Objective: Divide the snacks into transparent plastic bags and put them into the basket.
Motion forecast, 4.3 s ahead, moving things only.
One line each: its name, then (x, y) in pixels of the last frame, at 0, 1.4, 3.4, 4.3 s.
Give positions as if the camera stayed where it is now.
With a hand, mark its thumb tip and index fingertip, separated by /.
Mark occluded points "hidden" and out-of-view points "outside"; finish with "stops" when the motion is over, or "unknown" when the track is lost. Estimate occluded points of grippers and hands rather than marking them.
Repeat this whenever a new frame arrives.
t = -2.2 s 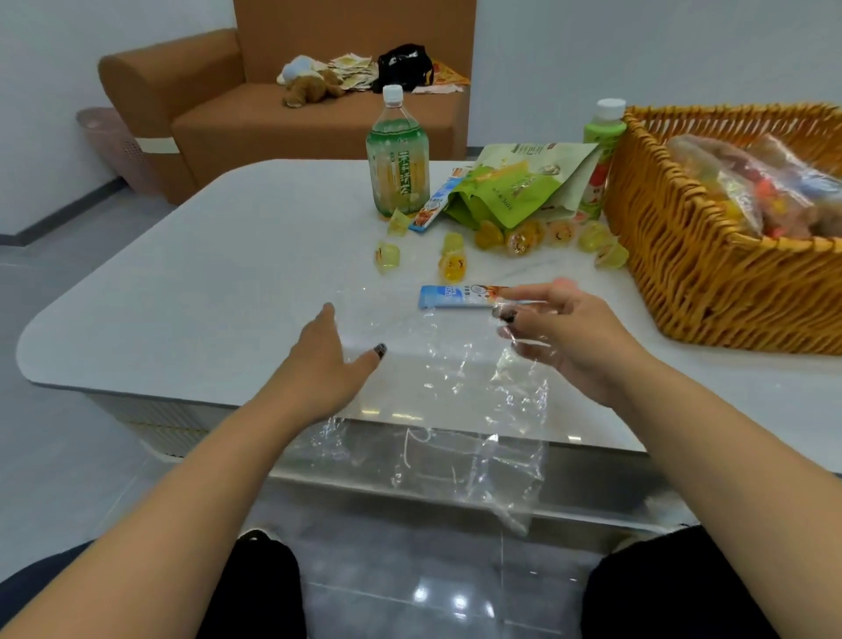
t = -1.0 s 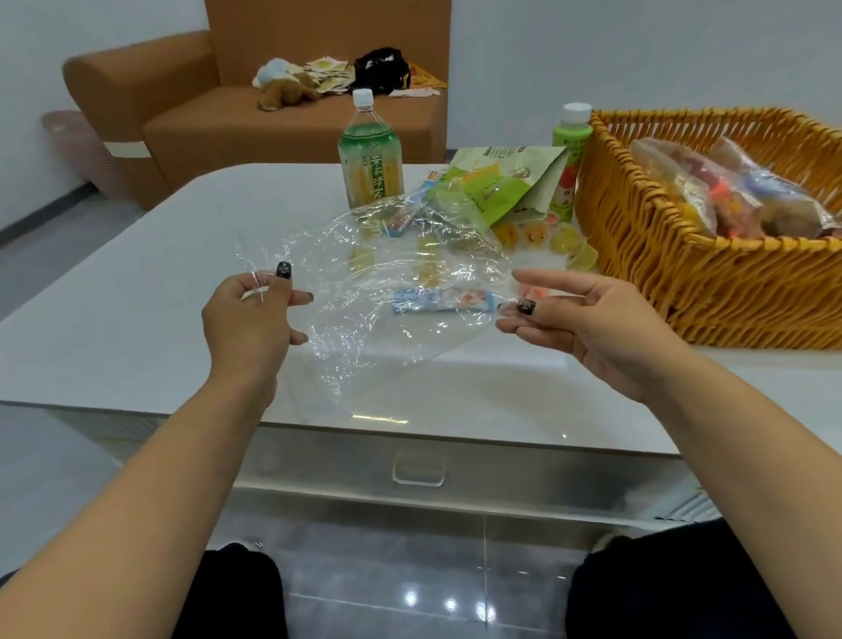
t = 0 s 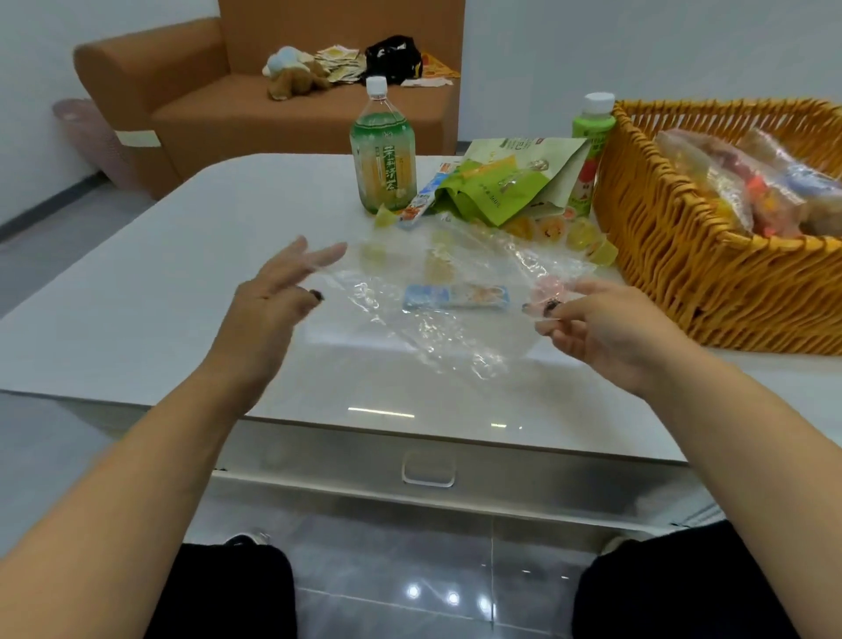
transparent plastic bag: (441, 290) (547, 283) (547, 371) (416, 230)
left hand: (317, 280)/(350, 247) (517, 341)/(527, 320) (420, 402)/(406, 332) (386, 296)/(338, 273)
right hand: (553, 314)/(560, 283) (489, 343)/(495, 273) (436, 331)/(423, 321) (568, 261)/(595, 203)

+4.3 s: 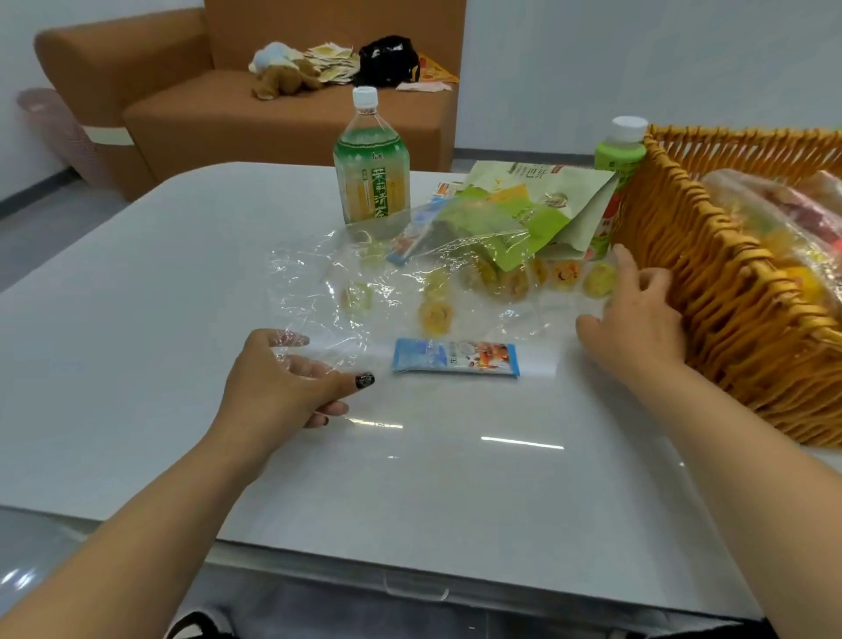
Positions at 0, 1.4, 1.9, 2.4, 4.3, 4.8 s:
transparent plastic bag: (408, 283) (635, 554) (597, 472) (599, 500) (587, 512) (574, 452)
yellow-green jelly cup: hidden (426, 544) (397, 500) (396, 504) (406, 516) (406, 513)
pink jelly cup: hidden hidden (470, 456) (448, 442) (415, 456) (380, 476)
left hand: (368, 370)/(308, 334) (462, 579)/(460, 448) (411, 410)/(439, 413) (411, 433)/(446, 417) (408, 424)/(457, 440) (415, 399)/(446, 404)
right hand: (589, 317)/(623, 250) (442, 518)/(409, 491) (458, 419)/(428, 407) (426, 494)/(421, 430) (410, 471)/(412, 447) (419, 484)/(397, 446)

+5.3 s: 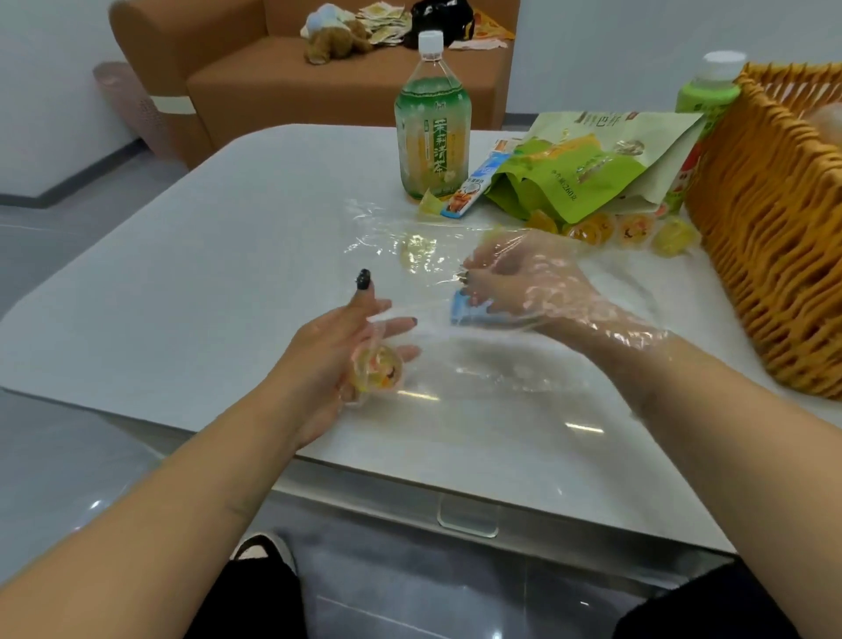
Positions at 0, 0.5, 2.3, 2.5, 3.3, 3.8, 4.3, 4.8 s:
transparent plastic bag: (487, 310) (348, 241) (587, 393) (627, 429) (608, 401) (637, 431) (589, 403) (479, 349)
yellow-green jelly cup: (376, 368) (305, 332) (422, 423) (453, 453) (442, 459) (471, 489) (445, 473) (359, 430)
pink jelly cup: (354, 360) (280, 322) (401, 377) (429, 399) (404, 427) (428, 449) (400, 443) (314, 422)
orange jelly cup: (494, 275) (486, 274) (640, 388) (564, 405) (545, 383) (474, 350) (431, 344) (316, 335)
pale yellow jelly cup: hidden hidden (574, 321) (498, 360) (432, 378) (453, 396) (422, 385) (338, 370)
left hand: (372, 278)/(396, 301) (235, 263)/(296, 283) (403, 304)/(454, 341) (440, 325)/(484, 367) (438, 335)/(477, 361) (438, 324)/(507, 350) (418, 328)/(464, 333) (327, 306)/(367, 315)
right hand: (466, 280)/(459, 280) (469, 228)/(499, 202) (566, 357)/(528, 330) (504, 388)/(483, 348) (511, 326)/(478, 334) (507, 346)/(498, 343) (466, 347)/(445, 308) (396, 327)/(363, 304)

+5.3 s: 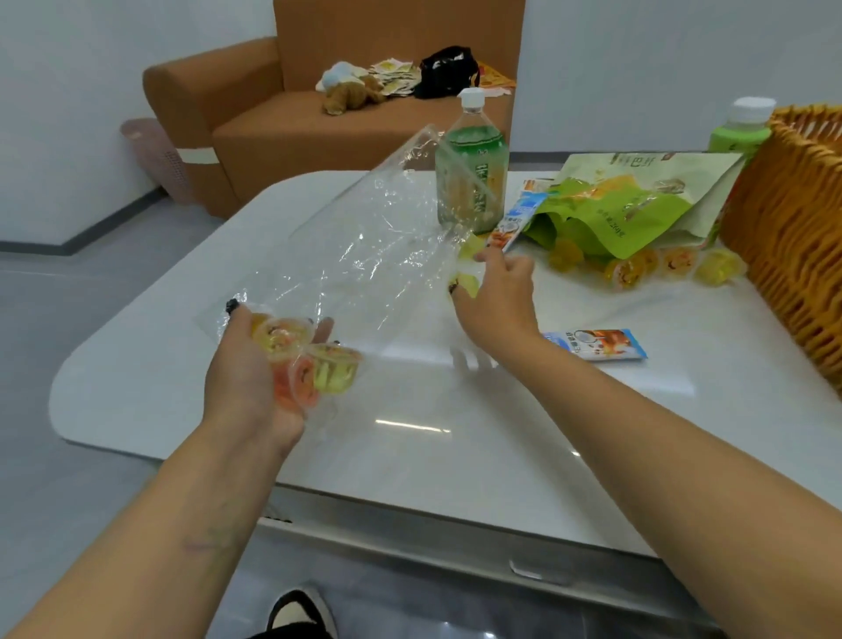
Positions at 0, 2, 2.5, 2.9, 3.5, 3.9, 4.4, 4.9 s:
transparent plastic bag: (355, 270) (809, 456) (684, 451) (697, 464) (652, 375) (555, 307) (467, 289) (469, 285)
yellow-green jelly cup: (334, 369) (590, 531) (563, 544) (590, 569) (592, 483) (522, 416) (464, 376) (464, 375)
pink jelly cup: (295, 382) (527, 501) (500, 523) (522, 546) (534, 486) (482, 435) (437, 398) (440, 397)
orange jelly cup: (261, 329) (542, 397) (494, 442) (516, 460) (507, 409) (446, 372) (394, 348) (396, 347)
pale yellow jelly cup: (284, 337) (559, 440) (522, 484) (547, 514) (543, 444) (472, 391) (418, 365) (419, 362)
pale green jelly cup: (464, 286) (612, 370) (487, 398) (515, 419) (515, 375) hidden hidden hidden
pale green jelly cup: (472, 246) (760, 425) (629, 420) (565, 397) (542, 353) (468, 324) (413, 308) (418, 306)
bright green snack pouch: (609, 215) (609, 215) (609, 215) (609, 215) (609, 215) (609, 215) (609, 215) (571, 201)
pale green snack pouch: (667, 186) (667, 186) (667, 186) (667, 186) (667, 186) (667, 186) (667, 186) (635, 188)
left hand: (258, 300)/(283, 316) (548, 372)/(579, 373) (504, 372)/(526, 387) (511, 385)/(565, 400) (533, 343)/(557, 354) (447, 308)/(488, 321) (388, 298)/(427, 309) (386, 295)/(425, 305)
right hand: (457, 282)/(478, 255) (637, 341)/(592, 306) (579, 378)/(549, 380) (591, 446)/(556, 403) (674, 331)/(637, 319) (691, 292)/(704, 266) (599, 264)/(604, 213) (537, 238)/(588, 202)

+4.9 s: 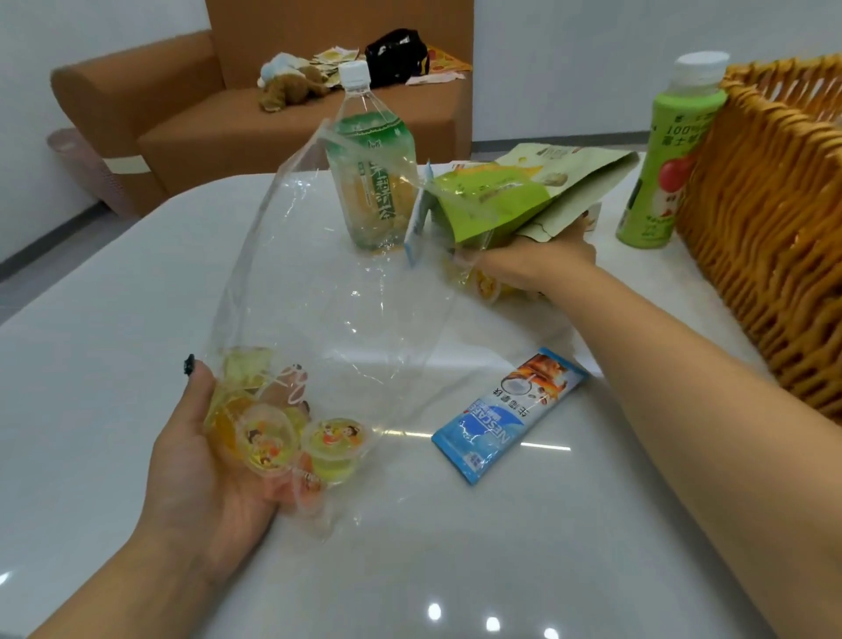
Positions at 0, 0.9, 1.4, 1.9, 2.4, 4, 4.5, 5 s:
transparent plastic bag: (342, 323) (345, 334) (346, 334) (334, 344) (246, 360) (437, 523) (487, 589) (569, 638)
yellow-green jelly cup: (335, 448) (339, 450) (341, 457) (342, 458) (288, 532) outside outside outside
pink jelly cup: (296, 485) (297, 490) (297, 498) (294, 499) (213, 601) outside outside outside
orange jelly cup: (229, 422) (232, 425) (231, 432) (226, 439) (107, 550) outside outside outside
pale yellow jelly cup: (267, 439) (270, 443) (271, 452) (272, 448) (184, 534) outside outside outside
pale green jelly cup: (246, 368) (246, 370) (246, 375) (239, 377) (106, 449) (275, 520) (327, 526) (378, 537)
orange jelly cup: hidden hidden hidden hidden hidden (659, 430) (689, 458) outside
orange jelly cup: (489, 283) (481, 309) (497, 327) (521, 355) (563, 403) outside stops
blue coffee sachet: (509, 414) (509, 414) (509, 414) (509, 414) (522, 446) (517, 524) stops
bright green snack pouch: (487, 200) (442, 192) (444, 184) (444, 209) (444, 231) stops
pale green snack pouch: (566, 179) (501, 204) (501, 201) (502, 223) (510, 258) stops
blue and white sachet: (418, 217) (400, 245) (400, 245) hidden hidden hidden hidden hidden
left hand: (206, 352)/(283, 354) (207, 355)/(297, 363) (209, 363)/(304, 367) (202, 359)/(282, 366) (41, 425)/(160, 428) (246, 502)/(325, 527) (286, 537)/(367, 506) (327, 564)/(419, 546)
right hand: (445, 250)/(517, 199) (416, 298)/(437, 265) (401, 296)/(417, 284) (419, 308)/(441, 277) (528, 379)/(528, 322) (644, 420)/(642, 387) (707, 485)/(633, 430) outside

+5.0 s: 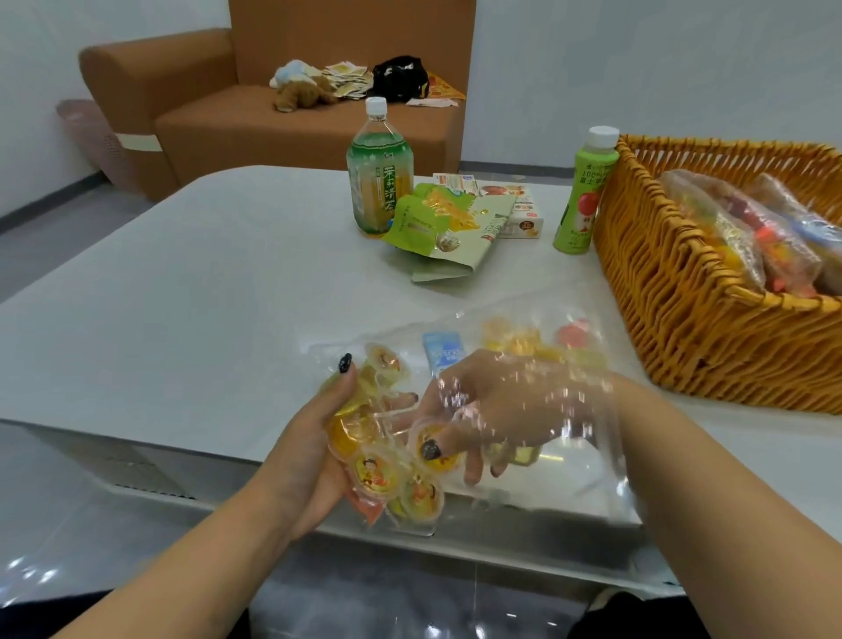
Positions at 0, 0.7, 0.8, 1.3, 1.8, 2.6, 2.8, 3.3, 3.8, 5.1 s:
transparent plastic bag: (474, 415) (476, 402) (476, 403) (486, 411) (477, 411) (418, 360) (422, 363) (430, 365) (462, 409) (469, 417)
yellow-green jelly cup: (417, 501) (416, 491) (417, 493) (409, 506) (400, 505) (390, 461) (390, 463) (391, 467) (394, 503) (402, 506)
pink jelly cup: (367, 506) (372, 499) (373, 502) (366, 505) (359, 505) (348, 473) (348, 474) (348, 478) (354, 501) (361, 501)
orange jelly cup: (351, 432) (356, 428) (358, 430) (359, 433) (351, 428) (319, 415) (320, 417) (323, 416) (352, 425) (356, 440)
pale yellow jelly cup: (378, 472) (380, 467) (382, 469) (381, 472) (370, 470) (353, 431) (354, 433) (356, 435) (371, 465) (378, 463)
pale green jelly cup: (382, 366) (383, 365) (384, 366) (388, 379) (380, 374) (342, 358) (344, 359) (348, 359) (385, 372) (384, 377)
yellow-green jelly cup: (518, 448) (494, 455) (496, 452) (476, 448) (419, 440) (390, 401) (391, 400) (393, 403) (416, 440) (404, 424)
orange jelly cup: (438, 444) (455, 468) (458, 469) (452, 493) (446, 489) (421, 435) (422, 437) (423, 442) (444, 486) (444, 490)
orange jelly cup: hidden hidden hidden hidden hidden (535, 361) (575, 344) (594, 357) (628, 382) (428, 372)
left hand: (358, 366)/(401, 383) (359, 358)/(410, 362) (360, 362)/(410, 375) (373, 369)/(403, 379) (360, 368)/(398, 379) (320, 346)/(370, 357) (319, 348)/(369, 357) (324, 347)/(375, 357) (360, 364)/(402, 375) (396, 403)/(402, 386)
right hand: (433, 442)/(418, 436) (451, 423)/(402, 362) (458, 430)/(425, 392) (474, 472)/(456, 444) (477, 373)/(447, 360) (518, 366)/(505, 337) (555, 344)/(545, 326) (585, 382)/(587, 360) (578, 380)/(514, 361) (430, 392)/(445, 389)

